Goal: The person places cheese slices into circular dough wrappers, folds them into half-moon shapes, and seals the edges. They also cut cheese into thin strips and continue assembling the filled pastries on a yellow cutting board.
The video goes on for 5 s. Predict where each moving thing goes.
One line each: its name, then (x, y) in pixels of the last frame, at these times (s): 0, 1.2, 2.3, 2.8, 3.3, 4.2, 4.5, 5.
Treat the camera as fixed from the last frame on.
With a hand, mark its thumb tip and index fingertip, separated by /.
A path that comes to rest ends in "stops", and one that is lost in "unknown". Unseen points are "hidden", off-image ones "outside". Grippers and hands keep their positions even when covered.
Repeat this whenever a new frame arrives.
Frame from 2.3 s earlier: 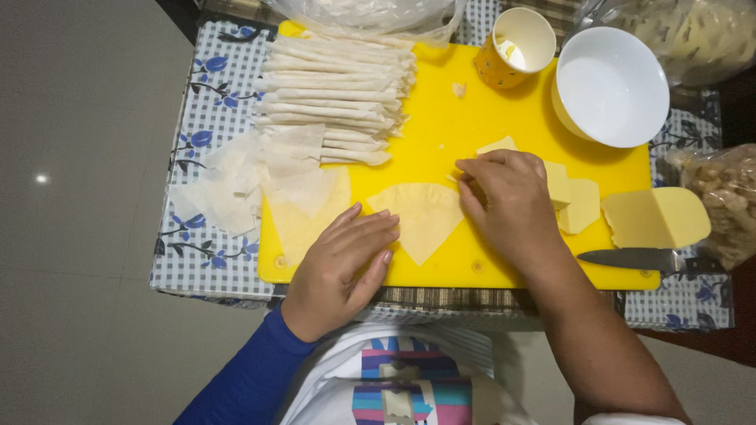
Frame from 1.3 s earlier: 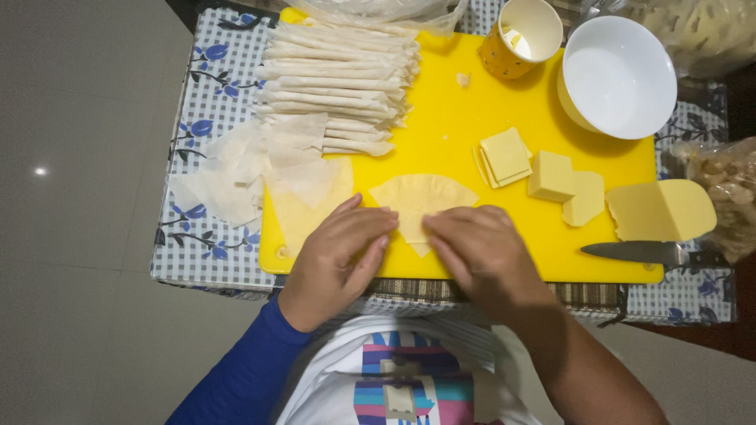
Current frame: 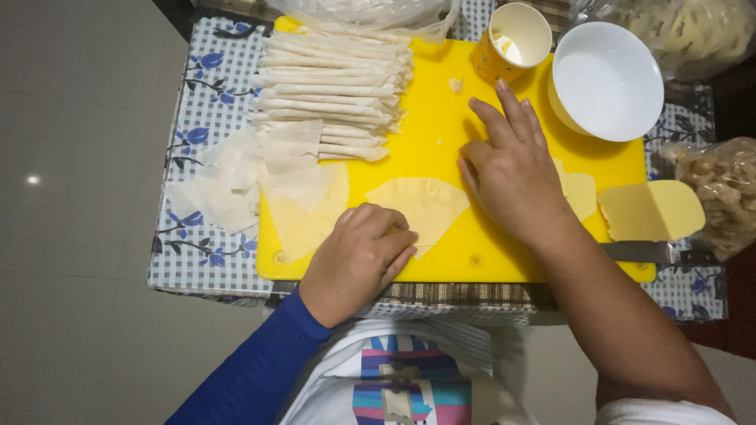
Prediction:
right hand: (463, 163)/(470, 154) (457, 246)/(455, 233) (431, 255)/(432, 241) (430, 251)/(432, 240) (430, 254)/(429, 241) (428, 248)/(428, 235) stops

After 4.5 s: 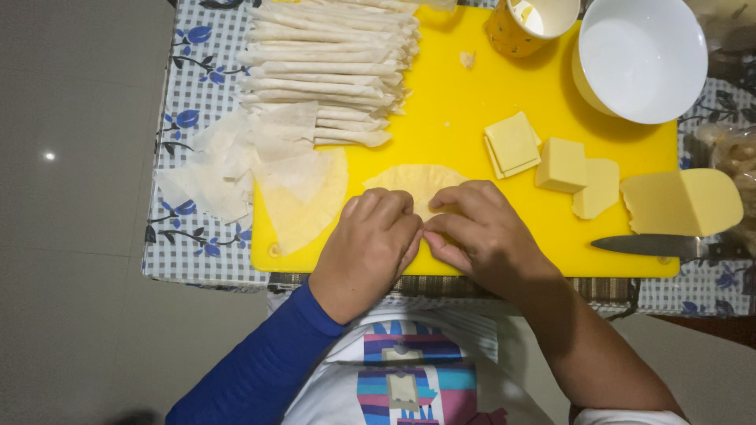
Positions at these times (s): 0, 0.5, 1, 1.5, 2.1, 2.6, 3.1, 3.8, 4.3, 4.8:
fan-shaped dough wrapper: (421, 188) (421, 188) (411, 192) (416, 190) (420, 188) (421, 182) (424, 177) (413, 180) (407, 196) (402, 215)
left hand: (421, 238)/(415, 227) (419, 237)/(414, 226) (413, 280)/(419, 227) (427, 276)/(423, 223) (456, 282)/(426, 211) (459, 280)/(424, 202) (465, 280)/(427, 194) (473, 282)/(430, 183) (447, 294)/(430, 221) (428, 308)/(411, 240)
right hand: (430, 241)/(432, 227) (429, 239)/(431, 226) (422, 237)/(427, 222) (434, 237)/(435, 221) (440, 234)/(446, 216) (465, 222)/(464, 209) (469, 221)/(469, 209) (447, 222)/(448, 204) (435, 241)/(434, 223) (448, 260)/(451, 242)

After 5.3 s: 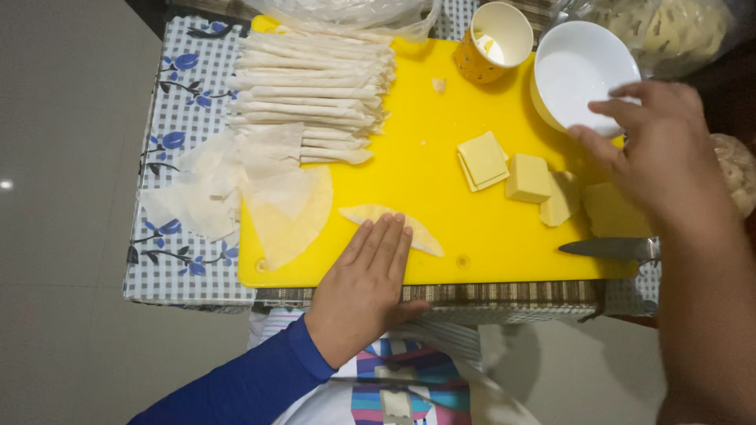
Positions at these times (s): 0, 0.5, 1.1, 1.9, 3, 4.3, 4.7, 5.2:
fan-shaped dough wrapper: (392, 223) (396, 225) (383, 223) (398, 224) (408, 178) (335, 69) (317, 13) (320, 14)
left hand: (423, 305)/(402, 229) (424, 306)/(406, 230) (414, 310)/(402, 243) (425, 298)/(404, 223) (457, 224)/(432, 129) (360, 83)/(368, 70) (276, 37)/(276, 40) (285, 46)/(292, 43)
right hand: (578, 135)/(603, 112) (551, 127)/(570, 96) (404, 295)/(374, 216) (474, 319)/(458, 240) (516, 261)/(479, 216) (499, 236)/(484, 215) (496, 231)/(485, 213) (493, 230)/(483, 213)

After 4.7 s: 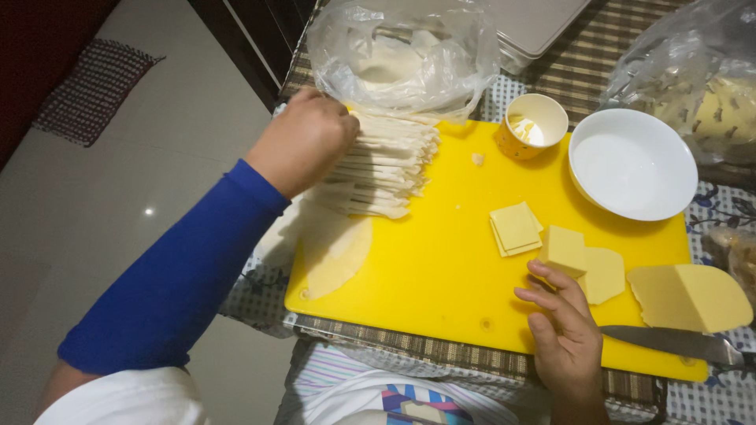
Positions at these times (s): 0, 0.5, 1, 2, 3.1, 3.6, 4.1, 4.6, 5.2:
thin translucent dough wrapper: (334, 250) (334, 250) (334, 250) (334, 250) (334, 250) (343, 228) (363, 240) stops
kitchen knife: (688, 345) (688, 345) (688, 345) (688, 345) (688, 345) (688, 345) (688, 345) (705, 349) (753, 384)
square cheese slice: (515, 227) (515, 227) (515, 227) (515, 227) (515, 227) (515, 227) (530, 227) (528, 233) (523, 252)
left hand: (344, 135)/(344, 138) (351, 141)/(357, 139) (324, 109)/(337, 81) (400, 125)/(389, 75) (291, 248)/(286, 243) (335, 289)/(336, 273) (524, 242)/(515, 194) (518, 229)/(510, 217) (518, 259)/(513, 250)
right hand: (531, 311)/(521, 292) (528, 310)/(519, 291) (528, 312)/(519, 292) (522, 317)/(516, 297) (517, 315)/(515, 298) (700, 362)/(700, 364) (717, 393)/(734, 337) (720, 379)/(724, 350) outside/(706, 414)

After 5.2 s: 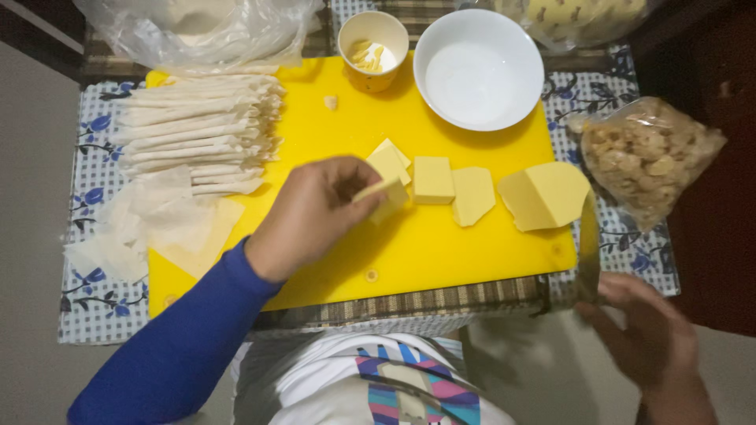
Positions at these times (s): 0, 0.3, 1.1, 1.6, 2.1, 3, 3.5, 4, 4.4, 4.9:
kitchen knife: (588, 260) (449, 262) (392, 247) (390, 244) (391, 243) (399, 245) (400, 247) (397, 247) (396, 247) (408, 249)
square cheese slice: (378, 191) (364, 223) (372, 235) (375, 234) (373, 234) (372, 232) (369, 233) (367, 234) (367, 233) (356, 233)
left hand: (375, 200)/(372, 191) (360, 232)/(355, 224) (376, 250)/(357, 205) (377, 248)/(361, 203) (375, 249)/(360, 204) (363, 241)/(359, 210) (363, 241)/(358, 209) (363, 242)/(358, 210) (365, 242)/(360, 209) (338, 229)/(331, 198)
right hand: (574, 312)/(577, 285) (493, 328)/(483, 311) (429, 327)/(421, 287) (424, 322)/(417, 281) (442, 329)/(428, 295) (438, 317)/(432, 290) (436, 318)/(433, 280) (435, 317)/(431, 281) (435, 315)/(428, 278) (437, 318)/(432, 287)

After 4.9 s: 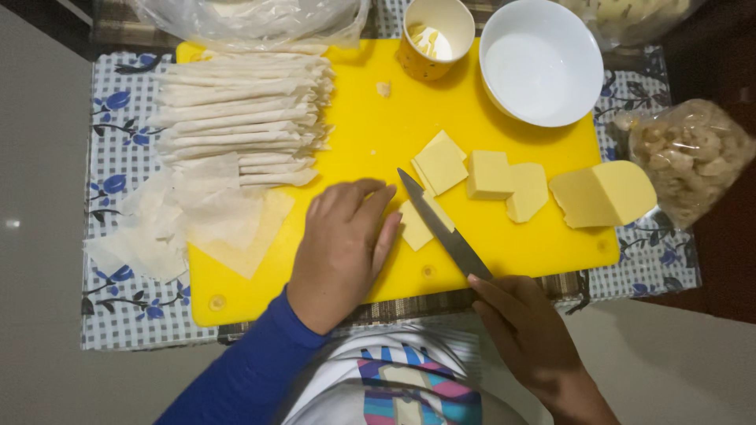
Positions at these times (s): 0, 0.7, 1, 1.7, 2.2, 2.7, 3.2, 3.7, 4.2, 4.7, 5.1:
kitchen knife: (454, 242) (473, 249) (488, 231) (451, 247) (446, 239) (446, 239) (448, 237) (455, 235) stops
square cheese slice: (416, 226) hidden hidden (428, 223) (436, 227) (437, 226) (437, 226) (431, 224) stops
bunch of thin cheese strips: (438, 211) (457, 218) (472, 220) (447, 192) stops
left hand: (396, 220)/(391, 187) (440, 217)/(444, 202) (454, 218)/(458, 210) (436, 252)/(415, 199) (439, 244)/(424, 200) (440, 245)/(423, 200) (440, 244)/(423, 198) (440, 248)/(421, 200) stops
right hand: (478, 312)/(473, 280) (486, 308)/(484, 282) (497, 297)/(500, 269) (491, 329)/(483, 285) (491, 323)/(480, 281) (488, 320)/(478, 277) (494, 323)/(485, 273) (498, 313)/(489, 274) (493, 310)/(486, 271) (495, 310)/(487, 271) (500, 310)/(488, 270)

